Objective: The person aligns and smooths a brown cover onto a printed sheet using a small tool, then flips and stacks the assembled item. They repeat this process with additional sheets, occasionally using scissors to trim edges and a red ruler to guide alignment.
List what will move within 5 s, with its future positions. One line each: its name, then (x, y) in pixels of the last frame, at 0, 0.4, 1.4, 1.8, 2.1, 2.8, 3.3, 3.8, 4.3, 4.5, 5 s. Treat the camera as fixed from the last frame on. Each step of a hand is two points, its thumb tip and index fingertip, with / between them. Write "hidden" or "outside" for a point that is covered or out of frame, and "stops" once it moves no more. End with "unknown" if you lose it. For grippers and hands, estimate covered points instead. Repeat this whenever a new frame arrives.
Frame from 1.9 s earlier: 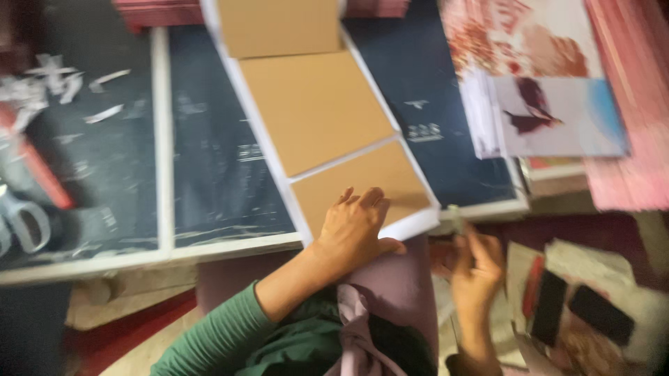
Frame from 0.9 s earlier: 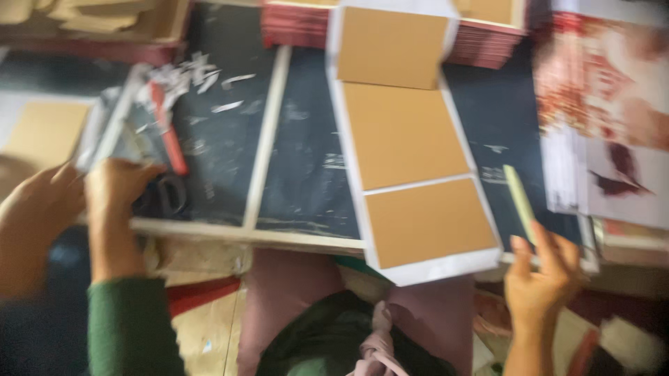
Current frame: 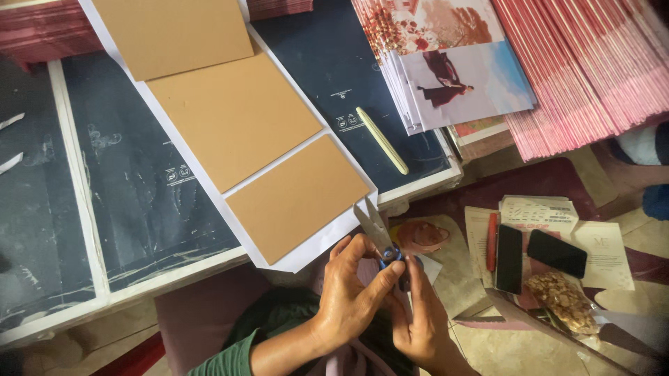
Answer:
white printed sheet with three brown panels: (235, 119) (235, 119) (245, 131) (245, 132) (244, 132) (241, 133) (239, 135) (152, 205) (133, 216) (120, 225) (209, 202)
blue-handled scissors: (387, 249) (418, 287) (393, 260) (391, 260) (392, 260) (380, 250) (375, 251) (349, 218) (231, 136) (205, 117) (314, 77)
left hand: (401, 267)/(386, 264) (276, 280)/(293, 282) (298, 263)/(305, 255) (299, 263)/(306, 254) (299, 263)/(306, 253) (295, 266)/(303, 260) (292, 269)/(300, 262) (18, 364)/(24, 348) outside outside outside
right hand: (398, 295)/(414, 262) (406, 321)/(406, 287) (393, 285)/(379, 266) (392, 285)/(377, 267) (390, 285)/(377, 267) (377, 270)/(373, 268) (368, 272)/(367, 272) (350, 248)/(348, 230) (262, 161)/(274, 140) (238, 145)/(250, 119) (316, 114)/(330, 85)

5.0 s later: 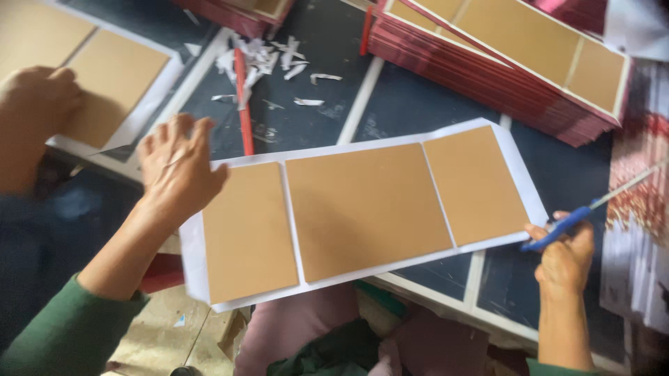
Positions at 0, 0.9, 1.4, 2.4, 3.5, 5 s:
white printed sheet with three brown panels: (368, 212) (378, 206) (383, 207) (383, 208) (385, 216) (385, 213)
blue-handled scissors: (583, 212) (579, 281) (558, 265) (552, 262) (470, 196) (365, 68)
left hand: (227, 168)/(214, 123) (479, 118)/(487, 109) (485, 114)/(492, 104) (486, 117)/(492, 107) (441, 143)/(434, 142) (224, 249)/(231, 228)
right hand: (526, 224)/(560, 214) (554, 299)/(557, 279) (540, 291)/(532, 268) (517, 284)/(530, 268) (448, 223)/(485, 191) (520, 147)/(546, 148)

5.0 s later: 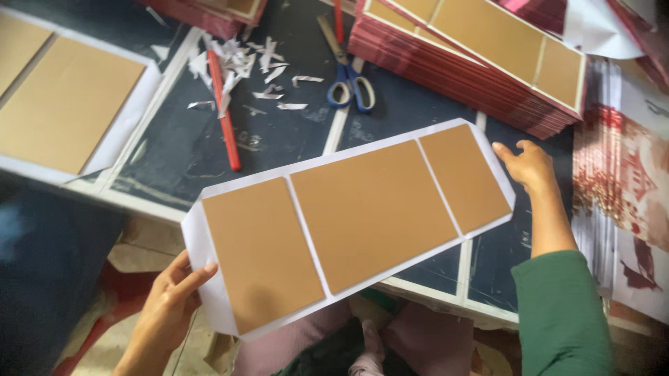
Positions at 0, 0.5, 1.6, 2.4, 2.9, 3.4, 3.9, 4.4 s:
white printed sheet with three brown panels: (373, 215) (370, 210) (463, 133) (437, 175) (445, 177) (441, 182) (443, 186) (447, 182)
pale green folding tool: hidden hidden hidden (553, 265) (553, 266) (506, 288) (495, 288) (508, 281)
left hand: (213, 269)/(218, 245) (202, 277)/(206, 254) (427, 294)/(422, 275) (417, 276)/(435, 230) (471, 289)/(469, 282) (473, 279)/(472, 249) (448, 289)/(463, 249) (420, 296)/(460, 246)
right hand: (495, 142)/(518, 142) (484, 150)/(495, 156) unknown

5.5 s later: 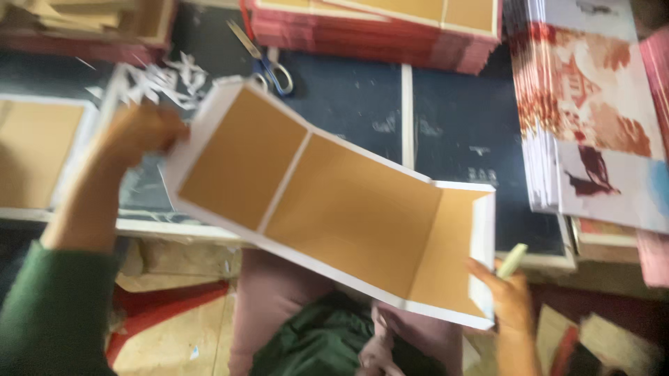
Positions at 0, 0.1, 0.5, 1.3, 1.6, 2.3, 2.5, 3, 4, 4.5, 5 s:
white printed sheet with three brown panels: (353, 214) (355, 213) (344, 199) (360, 208) (353, 203) (336, 193) (325, 195) (331, 190) (358, 206) (333, 209) (331, 212)
pale green folding tool: (509, 265) (520, 257) (508, 223) (273, 129) (232, 130) (216, 147) (194, 220) (192, 199) (518, 217) (498, 187) (495, 170)
left hand: (187, 139)/(186, 141) (169, 179)/(184, 173) (189, 167)/(193, 170) (239, 168)/(230, 167) (250, 171)/(228, 165) (286, 235)/(251, 216) (290, 252)/(251, 226) (294, 255)/(257, 231) (271, 212)/(243, 190) (273, 197)/(251, 182) (228, 100)/(220, 88)
right hand: (468, 264)/(478, 264) (482, 256)/(502, 255) (480, 226)/(497, 240) (283, 134)/(282, 135) (243, 138)/(230, 128) (236, 151)/(217, 155) (231, 200)/(188, 202) (225, 192)/(193, 197) (494, 219)/(514, 228) (474, 188)/(477, 181) (468, 176)/(470, 167)

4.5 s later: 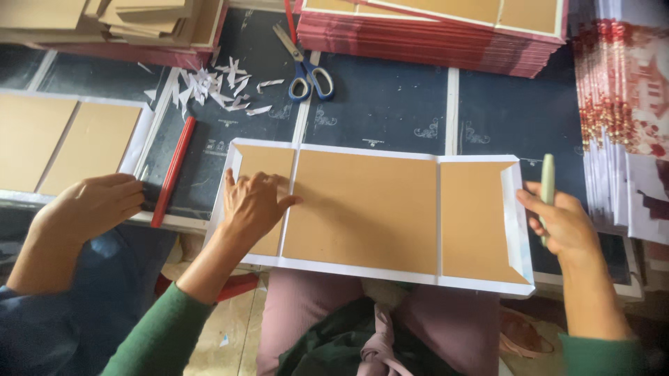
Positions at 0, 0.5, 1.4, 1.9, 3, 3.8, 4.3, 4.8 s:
pale green folding tool: (547, 195) (544, 176) (538, 162) (528, 166) (518, 170) (511, 167) (491, 164) (494, 162)
left hand: (303, 197)/(282, 181) (262, 96)/(254, 84) (447, 176)/(446, 158) (456, 183)/(459, 162) (469, 204)/(472, 165) (480, 199)/(474, 167) (473, 196)/(468, 168) (448, 192)/(439, 165)
right hand: (518, 195)/(522, 187) (512, 182)/(514, 172) (517, 179)/(523, 168) (506, 187)/(520, 169) (507, 187)/(519, 168) (524, 179)/(521, 158) (503, 186)/(497, 166) (496, 183)/(494, 160)

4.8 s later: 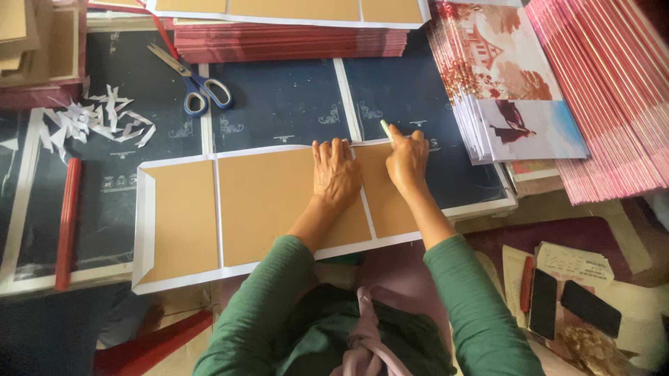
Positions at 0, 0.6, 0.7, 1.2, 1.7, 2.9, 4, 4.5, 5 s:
pale green folding tool: (388, 132) (381, 143) (384, 143) (404, 159) (425, 200) (280, 150) (229, 152) (198, 162) (420, 52)
left hand: (359, 166)/(345, 145) (351, 176)/(337, 147) (351, 176)/(337, 146) (348, 175)/(336, 145) (348, 168)/(335, 145) (286, 176)/(269, 152) (244, 192)/(217, 160) (214, 195)/(185, 169) (209, 190)/(180, 171)
right hand: (394, 149)/(388, 130) (389, 158)/(390, 137) (394, 156)/(387, 139) (421, 163)/(409, 156) (445, 207)/(430, 198) (301, 173)/(286, 147) (248, 172)/(232, 153) (218, 181)/(202, 156) (433, 78)/(435, 63)

